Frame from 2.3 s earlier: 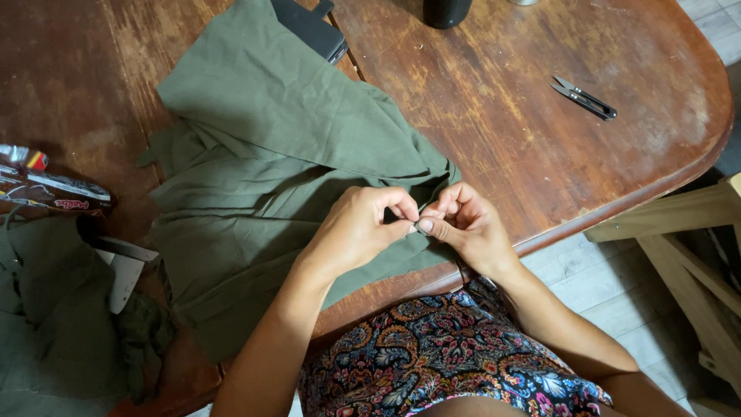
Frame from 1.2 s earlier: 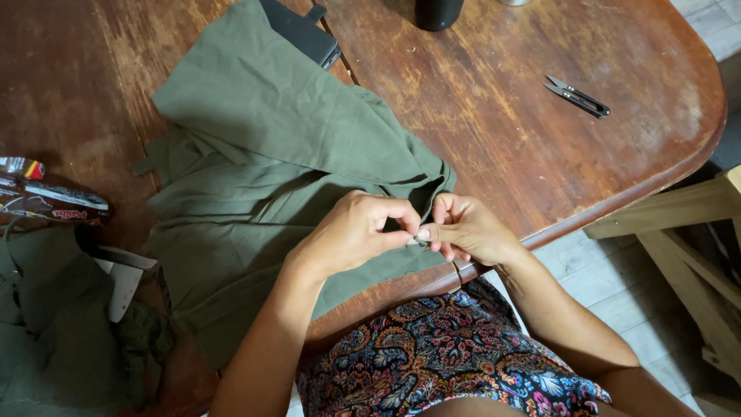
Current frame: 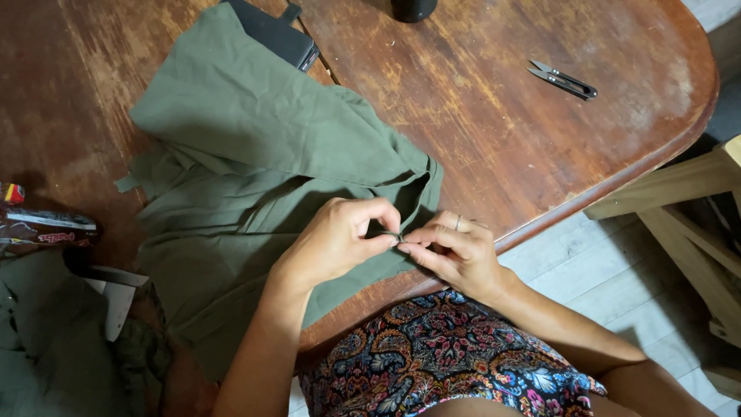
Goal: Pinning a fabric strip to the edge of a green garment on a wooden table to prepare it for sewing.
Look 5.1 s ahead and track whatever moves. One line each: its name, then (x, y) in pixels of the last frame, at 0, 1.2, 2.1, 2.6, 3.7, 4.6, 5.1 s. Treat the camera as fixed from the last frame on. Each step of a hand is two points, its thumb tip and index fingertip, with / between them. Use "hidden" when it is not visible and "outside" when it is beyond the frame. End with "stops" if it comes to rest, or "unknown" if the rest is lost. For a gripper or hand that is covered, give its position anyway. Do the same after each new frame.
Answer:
left hand: (387, 244)/(392, 232) (384, 221)/(393, 230) (384, 221)/(391, 229) (387, 217)/(395, 224) (394, 226)/(398, 222) (395, 220)/(395, 213) (397, 221)/(399, 216)
right hand: (401, 246)/(402, 239) (397, 240)/(398, 237) (403, 235)/(410, 235) (403, 236)/(411, 236) (402, 234)/(408, 235) (414, 225)/(413, 224) (406, 237)/(408, 234)

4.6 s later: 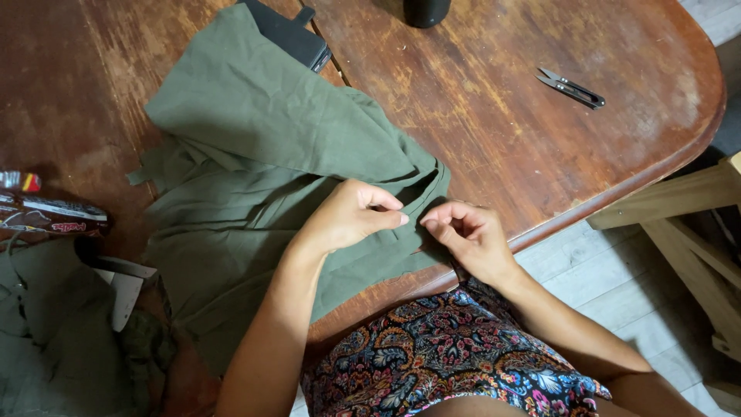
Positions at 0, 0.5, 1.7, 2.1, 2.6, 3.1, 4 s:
green garment: (289, 178) (289, 178) (279, 179) (279, 182) (270, 196) (263, 199) (267, 209)
green fabric strip: hidden hidden hidden (398, 216) (367, 232) (320, 254) (295, 259)
left hand: (402, 221)/(402, 214) (404, 222)/(406, 216) (406, 222)/(403, 215) (394, 236)/(388, 228) (346, 267)/(301, 247) (264, 313)/(213, 298) (185, 351)/(168, 309)
right hand: (421, 225)/(420, 225) (412, 237)/(415, 234) (416, 223)/(388, 202) (413, 227)/(402, 210) (440, 218)/(411, 231) (428, 219)/(412, 231) (435, 206)/(421, 209)

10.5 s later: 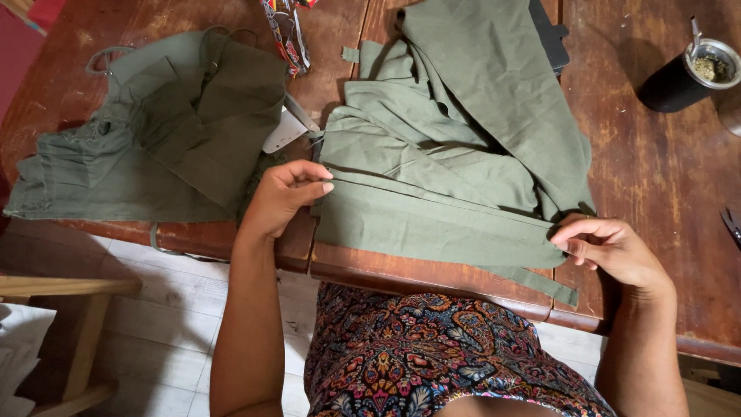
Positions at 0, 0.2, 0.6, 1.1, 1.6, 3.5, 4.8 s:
green fabric strip: (440, 198) (440, 198) (439, 198) (439, 200) (470, 205) hidden (337, 186)
black thread snips: (733, 228) (733, 228) (733, 228) (733, 228) (733, 228) hidden (362, 178)
left hand: (330, 185)/(328, 179) (330, 185)/(328, 179) (330, 186)/(328, 178) (332, 188)/(331, 178) (344, 184)/(342, 187) (335, 193)/(338, 177) (326, 177)/(332, 182)
right hand: (567, 245)/(555, 242) (567, 245)/(554, 241) (567, 245)/(555, 242) (566, 254)/(552, 234) (607, 219)/(592, 230) unknown

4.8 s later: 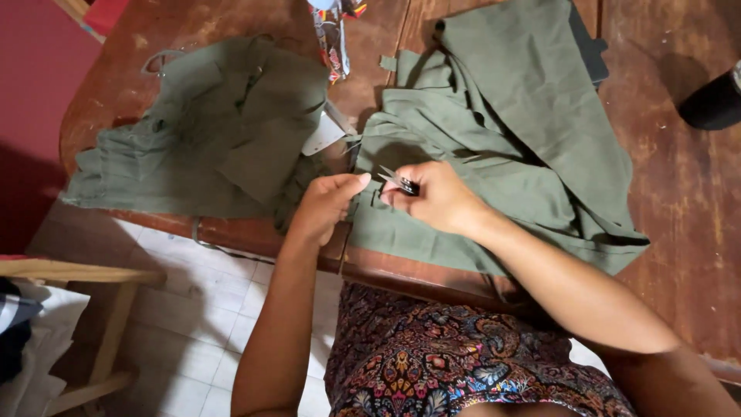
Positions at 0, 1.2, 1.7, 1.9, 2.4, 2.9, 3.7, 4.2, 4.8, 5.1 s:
green garment: (498, 151) (498, 151) (498, 151) (498, 151) (497, 158) (497, 156) (501, 157) (505, 154) (552, 150) (552, 150)
green fabric strip: (373, 189) (449, 221) (497, 207) (491, 206) (489, 207) (489, 205) (506, 208) (523, 210) (715, 242) outside
black thread snips: (402, 182) (533, 271) (649, 237) (639, 230) (633, 223) (640, 220) (631, 224) (635, 228) outside outside
left hand: (364, 180)/(368, 184) (356, 190)/(353, 179) (336, 187)/(336, 176) (331, 190)/(330, 179) (329, 191)/(328, 180) (331, 191)/(329, 180) (378, 200)/(373, 176) (386, 208)/(386, 203) (524, 231)/(529, 208) (552, 226)/(560, 205)
right hand: (383, 201)/(397, 202) (504, 294)/(502, 272) (615, 253)/(606, 245) (606, 247)/(596, 234) (617, 246)/(595, 230) (611, 244)/(600, 236) (612, 244)/(595, 233) (615, 242)/(599, 230) (710, 234)/(714, 222) outside

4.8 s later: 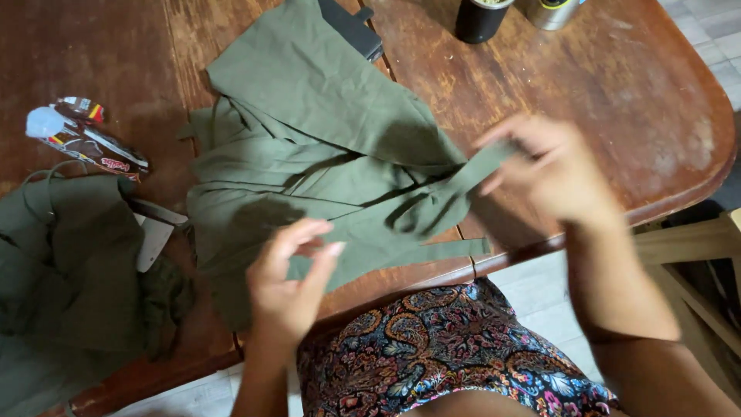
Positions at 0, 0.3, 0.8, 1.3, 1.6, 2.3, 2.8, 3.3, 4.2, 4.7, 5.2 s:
green garment: (324, 160) (324, 160) (328, 153) (319, 154) (315, 159) (308, 165) (308, 164) (308, 166) (304, 159) (320, 158) (282, 148)
green fabric strip: (452, 191) (545, 136) (544, 129) (555, 125) (562, 123) (578, 117) (578, 117) (578, 117) (578, 117) (578, 117) hidden
black thread snips: (579, 107) (663, 64) (573, 112) (529, 116) (534, 127) stops
left hand: (339, 248)/(329, 227) (372, 220)/(369, 198) (429, 196)/(420, 201) (432, 198)/(434, 192) (431, 198)/(434, 194) (421, 206)/(419, 196) (417, 208)/(413, 198) (403, 219)/(399, 201) (398, 216)/(397, 204) (397, 214)/(400, 211) (409, 221)/(414, 210)
right hand: (484, 160)/(478, 150) (616, 61)/(619, 68) (563, 128)/(567, 93) (528, 130)/(525, 108) (462, 193)/(441, 174) (433, 203)/(429, 191) (437, 204)/(430, 191) (439, 203)/(432, 192) (443, 184)/(434, 180) (356, 74)/(364, 59) (261, 210)/(229, 208)

